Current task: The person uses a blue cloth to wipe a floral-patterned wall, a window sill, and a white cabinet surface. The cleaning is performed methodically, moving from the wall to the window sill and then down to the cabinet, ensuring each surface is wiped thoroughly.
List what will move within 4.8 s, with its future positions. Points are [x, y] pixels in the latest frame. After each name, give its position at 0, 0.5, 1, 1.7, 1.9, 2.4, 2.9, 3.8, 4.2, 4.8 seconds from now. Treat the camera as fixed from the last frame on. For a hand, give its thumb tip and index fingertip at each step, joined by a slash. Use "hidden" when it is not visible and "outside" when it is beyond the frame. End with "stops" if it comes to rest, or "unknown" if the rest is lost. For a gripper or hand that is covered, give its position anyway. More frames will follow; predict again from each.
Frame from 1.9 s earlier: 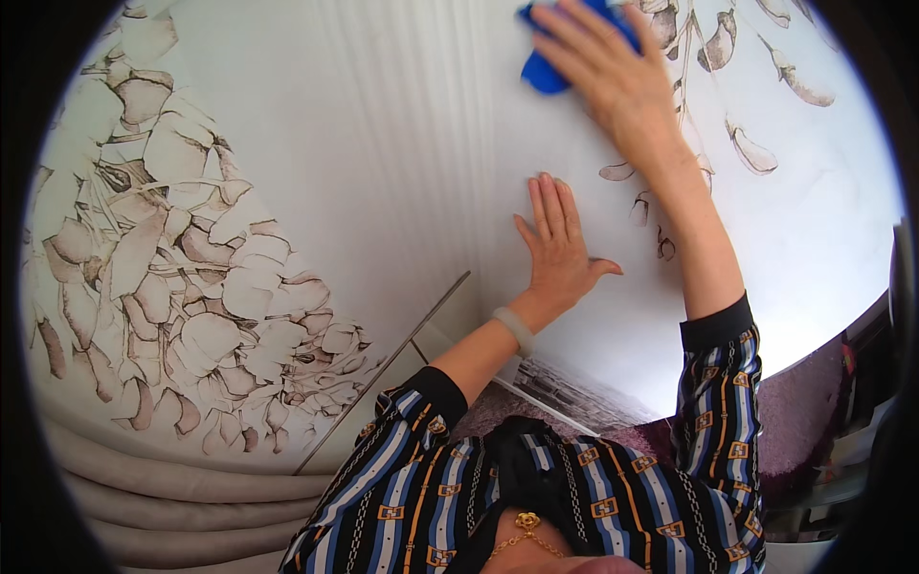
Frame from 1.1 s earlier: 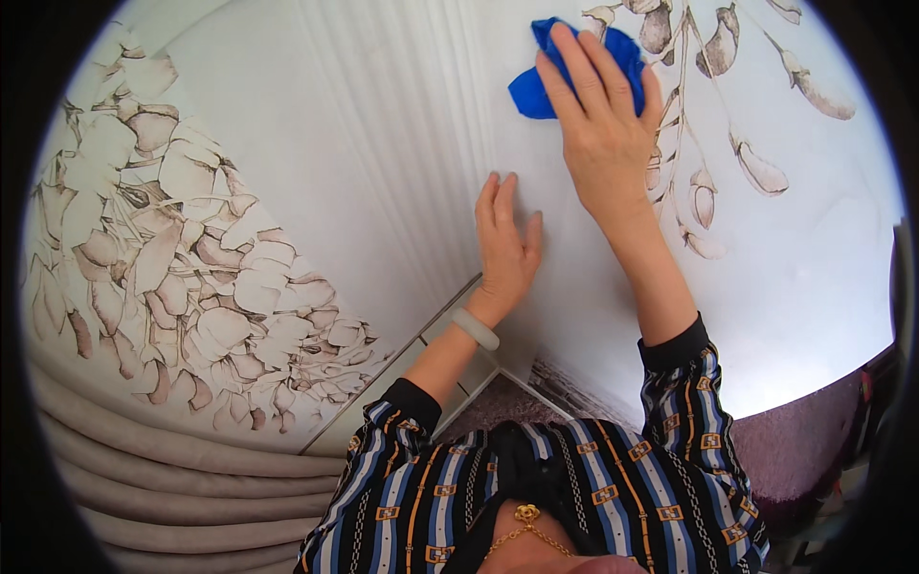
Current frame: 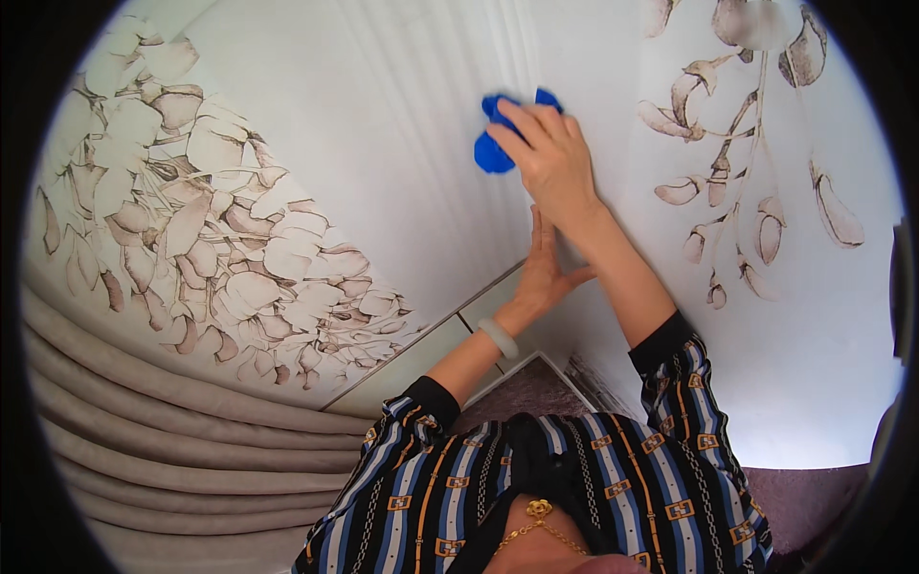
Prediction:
blue cloth: [510, 129] [503, 173] [450, 89] [392, 87] [382, 253] [325, 145] [462, 13] [244, 186] [301, 74] [208, 202]
left hand: [595, 273]/[547, 203] [542, 281]/[526, 246] [409, 243]/[387, 214] [314, 275]/[267, 262] [311, 272]/[264, 259] [309, 282]/[262, 267] [320, 265]/[274, 249] [232, 311]/[187, 312] [231, 307]/[186, 309] [237, 316]/[191, 312]
right hand: [519, 149]/[499, 126] [484, 198]/[506, 151] [432, 127]/[451, 70] [381, 133]/[377, 81] [392, 269]/[362, 269] [326, 203]/[293, 151] [390, 25]/outside [268, 219]/[221, 202] [302, 105]/[278, 71] [238, 211]/[187, 216]

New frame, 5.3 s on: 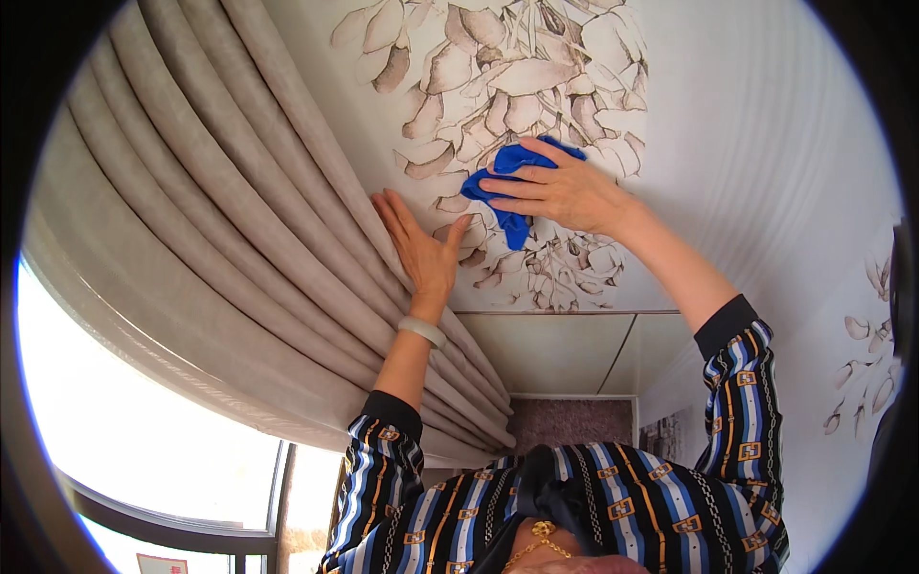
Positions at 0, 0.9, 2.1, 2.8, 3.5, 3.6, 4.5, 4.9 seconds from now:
blue cloth: [514, 182] [459, 108] [421, 244] [409, 253] [481, 230] [478, 230] [475, 180] [379, 290]
grey curtain with sheer lining: [244, 230] [252, 256] [247, 267] [262, 260] [331, 253] [344, 254] [390, 251] [388, 233]
left hand: [469, 217]/[388, 190] [388, 231]/[349, 221] [378, 253]/[332, 235] [379, 257]/[376, 237] [357, 269]/[258, 287] [372, 252]/[289, 245] [409, 233]/[342, 219] [438, 250]/[382, 223]
right hand: [537, 194]/[494, 197] [477, 133]/[432, 106] [433, 259]/[419, 258] [425, 270]/[420, 270] [495, 245]/[461, 229] [491, 248]/[458, 231] [486, 195]/[457, 180] [393, 305]/[371, 302]

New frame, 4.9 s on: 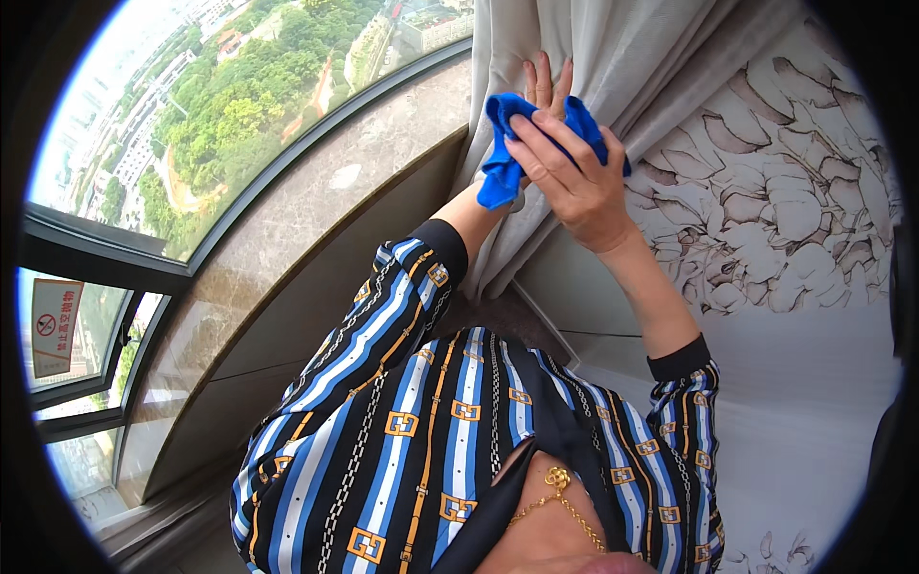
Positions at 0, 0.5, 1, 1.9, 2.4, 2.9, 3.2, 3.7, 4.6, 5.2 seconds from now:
blue cloth: [534, 139] [447, 81] [419, 112] [463, 106] [484, 51] [427, 60] [434, 32] outside [439, 24] [423, 43]
grey curtain with sheer lining: [589, 86] [583, 68] [570, 55] [619, 35] stops
left hand: [602, 139]/[570, 64] [554, 230]/[567, 176] [543, 246]/[563, 199] [457, 175]/[453, 165] [463, 155]/[461, 139] [447, 142]/[446, 133] [450, 135]/[443, 130] [452, 130]/[444, 121] [451, 123]/[441, 116] [446, 140]/[439, 135]
right hand: [535, 168]/[513, 145] [446, 101]/[445, 81] [424, 125]/[416, 112] [463, 129]/[464, 103] [473, 70]/[490, 52] [438, 71]/[425, 57] [424, 51]/[430, 37] outside [420, 37]/[433, 28] [416, 61]/[415, 48]

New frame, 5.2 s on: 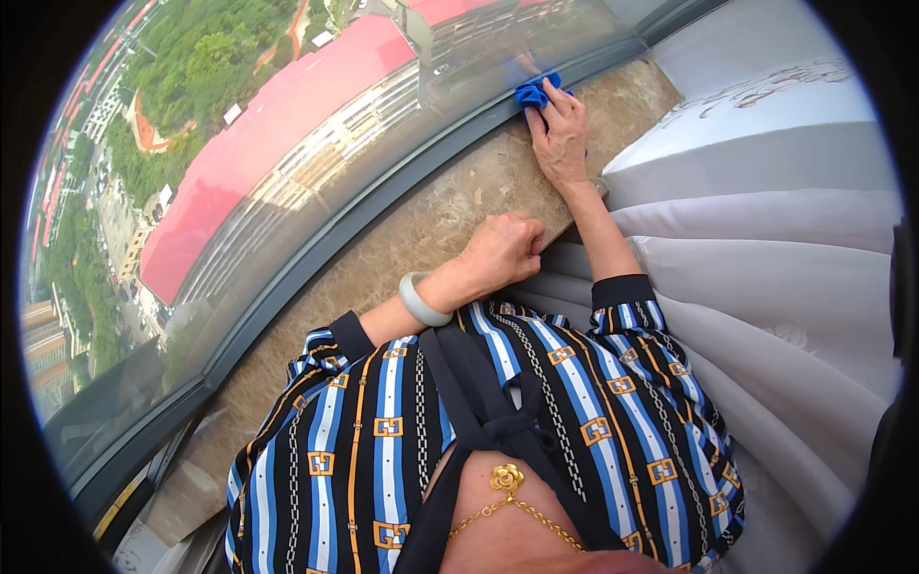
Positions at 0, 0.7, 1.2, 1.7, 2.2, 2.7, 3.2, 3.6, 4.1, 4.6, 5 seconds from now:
blue cloth: [540, 93] [446, 206] [429, 186] [460, 127] [364, 193] [334, 230] [445, 160] [304, 265] [284, 285] [329, 255] [272, 300]
left hand: [532, 258]/[527, 250] [469, 281]/[457, 259] [421, 290]/[403, 266] [387, 315]/[355, 281] [375, 319]/[342, 288] [381, 310]/[344, 280] [368, 306]/[327, 280] [296, 328]/[248, 320] [281, 333]/[238, 332] [283, 331]/[238, 330] [288, 320]/[245, 317]
right hand: [523, 114]/[528, 94] [451, 236]/[441, 205] [433, 213]/[426, 181] [461, 133]/[461, 118] [375, 200]/[367, 191] [341, 241]/[322, 231] [442, 157]/[421, 149] [318, 277]/[290, 271] [290, 293]/[268, 284] [331, 266]/[311, 248] [285, 322]/[265, 312]

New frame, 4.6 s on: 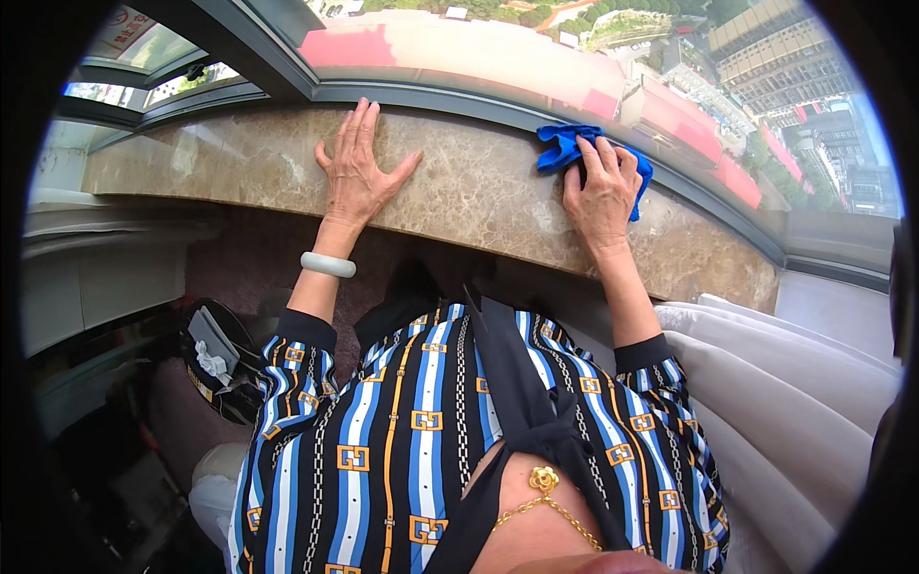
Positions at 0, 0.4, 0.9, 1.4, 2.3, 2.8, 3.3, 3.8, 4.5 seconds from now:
blue cloth: [589, 158] [482, 122] [567, 137] [661, 179] [695, 200] [588, 174] [497, 162] [547, 126] [459, 102]
left hand: [417, 158]/[377, 104] [445, 155]/[410, 102] [501, 166]/[470, 115] [493, 161]/[464, 113] [485, 156]/[455, 115] [476, 157]/[445, 120] [466, 157]/[451, 132] [450, 159]/[422, 133] [448, 158]/[428, 134]
right hand: [574, 165]/[581, 137] [459, 152]/[458, 121] [541, 143]/[550, 122] [651, 187]/[662, 170] [683, 197]/[690, 193] [579, 200]/[593, 179] [504, 185]/[503, 165] [542, 139]/[543, 119] [457, 129]/[451, 100]

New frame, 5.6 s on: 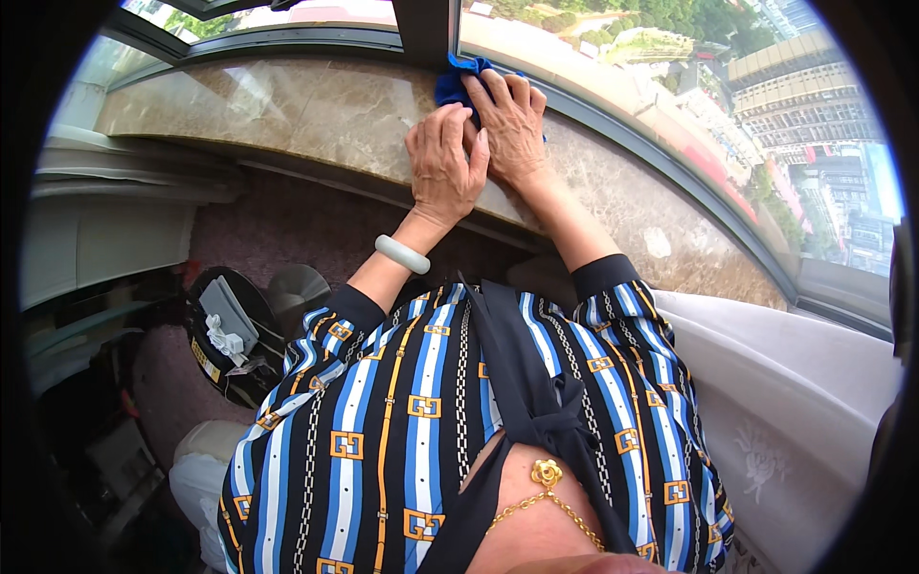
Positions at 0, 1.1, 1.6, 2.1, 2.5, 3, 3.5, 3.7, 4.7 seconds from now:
blue cloth: [467, 86] [483, 90] [535, 128] [540, 190] [552, 169] [587, 169] [460, 135] [513, 156] [386, 96]
left hand: [481, 133]/[470, 108] [493, 132]/[480, 93] [517, 130]/[510, 98] [528, 204]/[559, 177] [546, 190]/[577, 164] [579, 200]/[600, 168] [449, 151]/[468, 103] [547, 195]/[546, 147] [424, 115]/[401, 78]
right hand: [465, 113]/[467, 75] [474, 133]/[471, 94] [573, 157]/[577, 132] [574, 219]/[579, 188] [581, 208]/[589, 175] [608, 201]/[619, 175] [513, 188]/[513, 151] [554, 201]/[564, 162] [515, 198]/[521, 160]

